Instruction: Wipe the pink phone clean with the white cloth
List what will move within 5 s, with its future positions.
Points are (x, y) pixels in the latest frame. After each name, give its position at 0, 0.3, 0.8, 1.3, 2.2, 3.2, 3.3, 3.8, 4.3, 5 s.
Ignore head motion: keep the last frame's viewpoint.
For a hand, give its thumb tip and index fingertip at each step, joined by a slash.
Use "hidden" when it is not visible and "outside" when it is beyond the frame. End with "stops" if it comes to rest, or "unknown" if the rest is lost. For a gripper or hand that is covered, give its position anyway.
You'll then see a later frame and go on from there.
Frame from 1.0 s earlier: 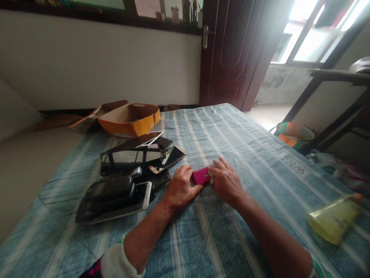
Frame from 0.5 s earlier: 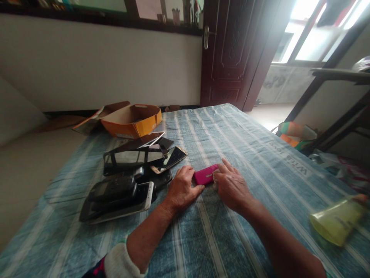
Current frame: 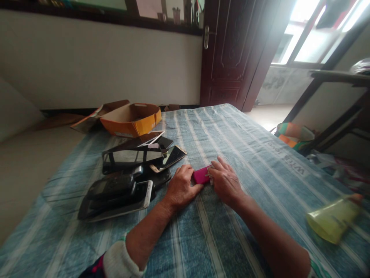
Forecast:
white cloth: (210, 176) (200, 177) (202, 178) (202, 175) (201, 171) hidden hidden (221, 168) (218, 166) (221, 169)
left hand: (200, 184)/(197, 179) (197, 182)/(197, 178) (198, 185)/(198, 178) (196, 186)/(197, 175) (197, 182)/(199, 172) (200, 183)/(199, 175) (199, 181)/(198, 174) stops
right hand: (214, 175)/(206, 173) (204, 183)/(196, 180) (207, 184)/(199, 183) (197, 183)/(191, 180) (204, 180)/(197, 177) (202, 177)/(196, 174) (203, 177)/(196, 174) (224, 169)/(221, 170) (221, 172)/(216, 170) (225, 171)/(219, 172)

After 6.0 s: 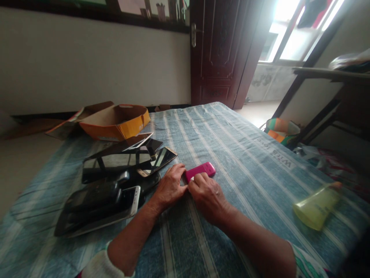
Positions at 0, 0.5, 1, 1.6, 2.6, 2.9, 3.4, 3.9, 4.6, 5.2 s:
white cloth: (192, 180) (202, 175) (206, 170) (189, 185) (204, 173) (196, 179) (189, 181) (191, 179) (204, 175) (197, 175)
left hand: (188, 183)/(189, 175) (192, 186)/(189, 174) (192, 186)/(189, 173) (187, 187)/(189, 174) (191, 188)/(189, 173) (193, 191)/(190, 174) (194, 190)/(189, 173) (192, 185)/(189, 175) stops
right hand: (193, 189)/(192, 192) (206, 176)/(203, 181) (210, 170)/(204, 173) (194, 185)/(188, 191) (210, 176)/(204, 178) (200, 182)/(199, 184) (192, 184)/(192, 184) (196, 184)/(194, 185) (210, 177)/(207, 181) (201, 178)/(199, 180)

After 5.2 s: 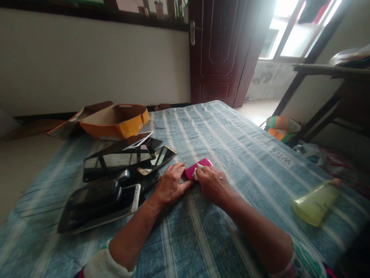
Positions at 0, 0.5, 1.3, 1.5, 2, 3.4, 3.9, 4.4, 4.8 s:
pink phone: (198, 168) (197, 168) (198, 172) (200, 173) (206, 166) (203, 173) (198, 176) (203, 173) (203, 171)
white cloth: (197, 173) (204, 166) (210, 160) (211, 160) (192, 172) (217, 159) (204, 165) (216, 158) (198, 169)
left hand: (192, 181)/(188, 172) (195, 179)/(188, 172) (193, 181)/(190, 173) (193, 182)/(192, 175) (194, 180)/(193, 177) (192, 184)/(192, 184) (193, 182)/(193, 182) (193, 184)/(192, 184) (194, 182)/(194, 181)
right hand: (201, 176)/(199, 178) (209, 170)/(205, 171) (214, 165)/(210, 152) (216, 164)/(210, 162) (196, 182)/(191, 180) (221, 161)/(218, 164) (203, 173)/(201, 175) (220, 159)/(215, 160) (200, 178)/(197, 178)

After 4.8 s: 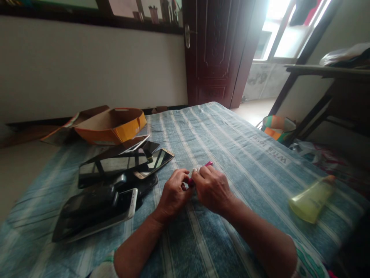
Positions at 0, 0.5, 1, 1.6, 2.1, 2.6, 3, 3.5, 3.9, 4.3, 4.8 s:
pink phone: (200, 173) (199, 175) (196, 178) (193, 179) (199, 173) (204, 165) (204, 164) (199, 166) (192, 172) stops
white cloth: (195, 171) (210, 160) (203, 165) (199, 166) (213, 162) (212, 163) (213, 156) (206, 157) (199, 161) (200, 163) (199, 165)
left hand: (192, 184)/(192, 183) (191, 186)/(190, 186) (193, 184)/(191, 185) (193, 184)/(191, 183) (192, 184)/(193, 180) (204, 169)/(203, 171) (206, 162)/(204, 166) (200, 167)/(202, 168) (195, 172)/(198, 173) stops
right hand: (197, 180)/(194, 180) (214, 165)/(210, 165) (204, 174)/(202, 175) (199, 176)/(197, 176) (215, 164)/(210, 169) (215, 165)/(209, 168) (213, 158)/(208, 159) (214, 162)/(203, 153) (198, 172)/(190, 167) (202, 172)/(194, 171) (200, 173)/(194, 174)

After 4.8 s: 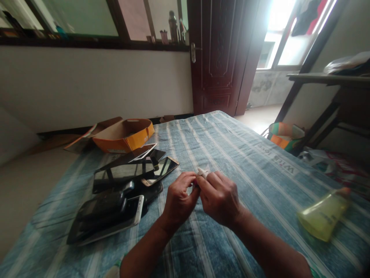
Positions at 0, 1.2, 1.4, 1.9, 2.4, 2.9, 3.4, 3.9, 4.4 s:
pink phone: (195, 183) (195, 183) (197, 183) (197, 184) (198, 178) (187, 187) (195, 184) (202, 179) (196, 184)
white cloth: (202, 174) (200, 173) (202, 173) (202, 172) (210, 186) (197, 179) (206, 176) (196, 183) (205, 175)
left hand: (199, 182)/(202, 183) (198, 183)/(201, 186) (199, 182)/(200, 185) (199, 182)/(201, 184) (199, 182)/(201, 177) (190, 189)/(192, 185) (194, 189)/(194, 190) (196, 188)/(197, 189) (194, 189)/(197, 188)
right hand: (204, 182)/(198, 182) (204, 184)/(195, 175) (205, 181)/(199, 183) (203, 182)/(196, 180) (210, 178)/(199, 172) (203, 188)/(192, 185) (211, 180)/(203, 179) (197, 189)/(193, 189) (207, 180)/(203, 181)

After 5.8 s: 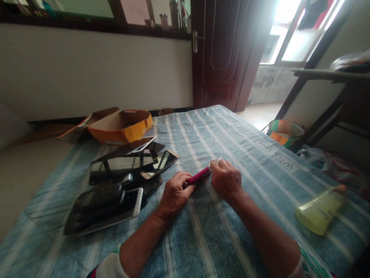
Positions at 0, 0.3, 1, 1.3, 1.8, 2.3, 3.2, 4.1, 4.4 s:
pink phone: (199, 177) (205, 171) (198, 176) (195, 177) (198, 175) (200, 172) (202, 164) (192, 171) (193, 168)
white cloth: (213, 164) (195, 176) (211, 165) (207, 166) (212, 163) (215, 166) (218, 163) (214, 171) (213, 169)
left hand: (193, 184)/(196, 183) (193, 182)/(195, 183) (194, 183)/(196, 182) (193, 183)/(195, 182) (193, 183)/(195, 182) (196, 178)/(196, 176) (209, 159)/(205, 159) (196, 172)/(194, 176) (197, 170)/(196, 173)
right hand: (215, 167)/(211, 168) (194, 182)/(192, 181) (213, 168)/(210, 167) (206, 172)/(203, 170) (214, 166)/(211, 166) (220, 168)/(215, 168) (220, 162)/(214, 163) (215, 167)/(213, 159) (213, 165)/(212, 155)

